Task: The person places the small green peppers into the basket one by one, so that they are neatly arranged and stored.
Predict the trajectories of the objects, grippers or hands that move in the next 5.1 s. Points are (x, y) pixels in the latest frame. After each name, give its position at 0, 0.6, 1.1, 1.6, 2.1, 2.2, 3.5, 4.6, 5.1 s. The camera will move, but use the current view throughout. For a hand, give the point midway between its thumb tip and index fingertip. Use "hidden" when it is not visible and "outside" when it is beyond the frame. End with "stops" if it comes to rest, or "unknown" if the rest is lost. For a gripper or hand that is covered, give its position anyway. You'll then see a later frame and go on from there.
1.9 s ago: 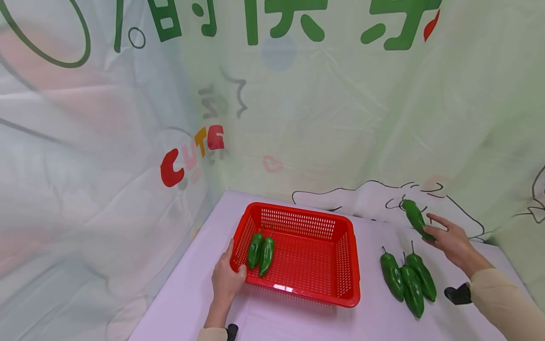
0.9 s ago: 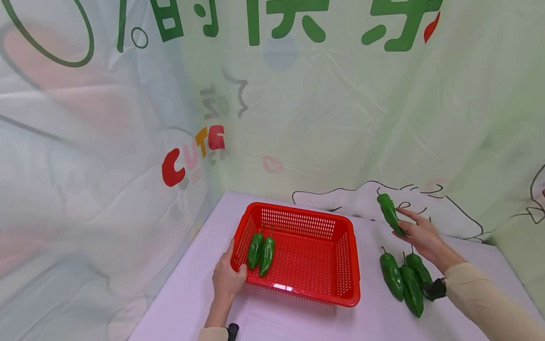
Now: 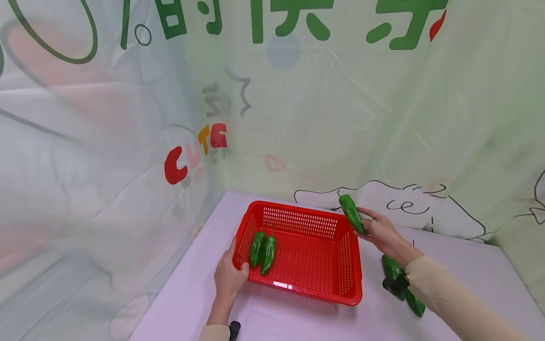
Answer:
small green pepper: (352, 213) (323, 216) (307, 221) (295, 227) (295, 236) (293, 239) (275, 251) (280, 254) (280, 254)
right hand: (371, 213) (341, 216) (324, 220) (313, 228) (312, 237) (310, 239) (290, 249) (294, 243) (310, 224)

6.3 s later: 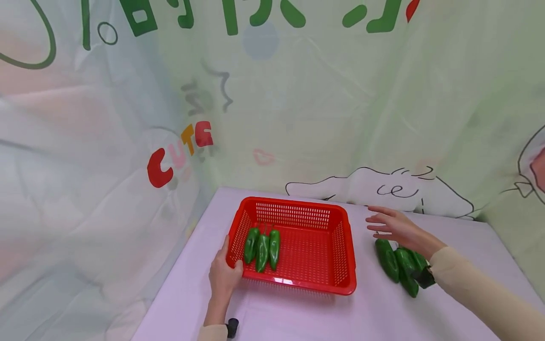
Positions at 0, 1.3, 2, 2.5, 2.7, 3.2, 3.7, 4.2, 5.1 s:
small green pepper: (420, 260) (420, 260) (410, 254) (406, 254) (406, 253) (408, 241) (385, 231) (360, 219) (297, 223)
right hand: (381, 211) (425, 239) (419, 244) (420, 245) (419, 244) (425, 233) unknown

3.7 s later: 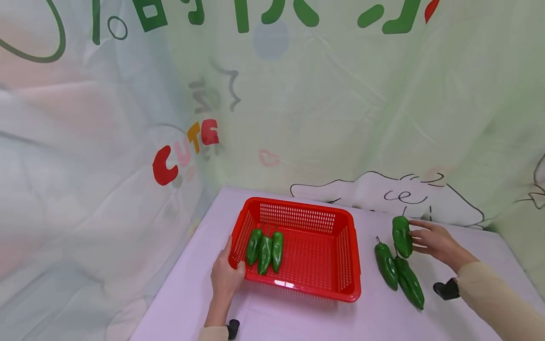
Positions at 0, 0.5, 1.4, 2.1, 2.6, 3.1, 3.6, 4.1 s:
small green pepper: (393, 238) (367, 224) (303, 225) (286, 243) (289, 248) stops

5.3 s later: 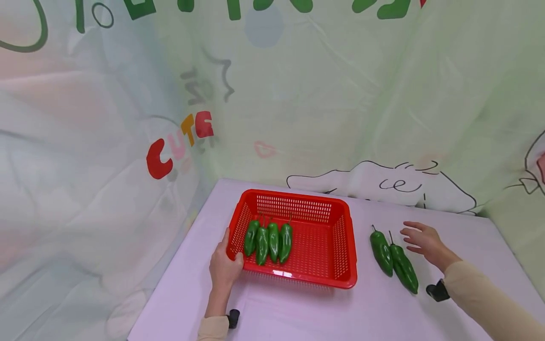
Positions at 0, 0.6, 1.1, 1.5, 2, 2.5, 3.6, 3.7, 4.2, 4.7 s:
small green pepper: (404, 268) (404, 268) (402, 269) (399, 265) (391, 245) (373, 231) (324, 221) (321, 221) (309, 225) (301, 235)
right hand: (416, 225) (408, 241) (408, 246) (409, 244) (409, 224) (394, 211) (344, 200) (340, 200) (325, 206) (317, 218)

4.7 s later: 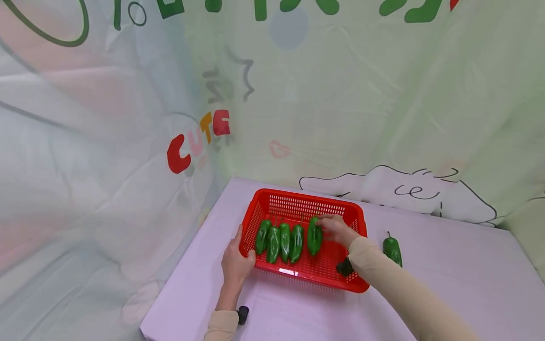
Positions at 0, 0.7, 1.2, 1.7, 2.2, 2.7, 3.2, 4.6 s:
small green pepper: (314, 236) (308, 246) stops
right hand: (329, 220) (322, 230) (328, 226) (339, 211) (351, 206) (370, 205) (392, 211) (417, 234)

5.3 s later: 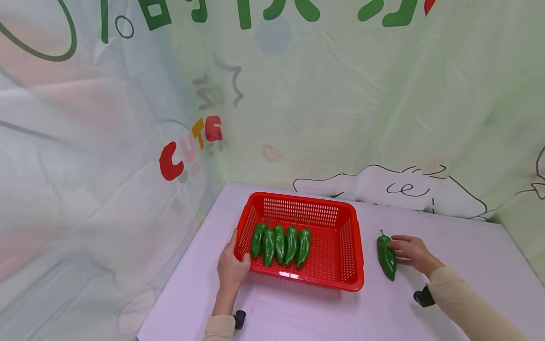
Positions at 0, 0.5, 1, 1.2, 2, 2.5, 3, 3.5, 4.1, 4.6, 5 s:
small green pepper: (387, 257) (386, 257) (383, 257) (383, 255) (384, 237) (361, 232) (331, 229) (307, 233) (297, 241) stops
right hand: (403, 239) (401, 242) (401, 242) (401, 241) (401, 221) (379, 212) (352, 211) (329, 216) (324, 225) (326, 227) (330, 228)

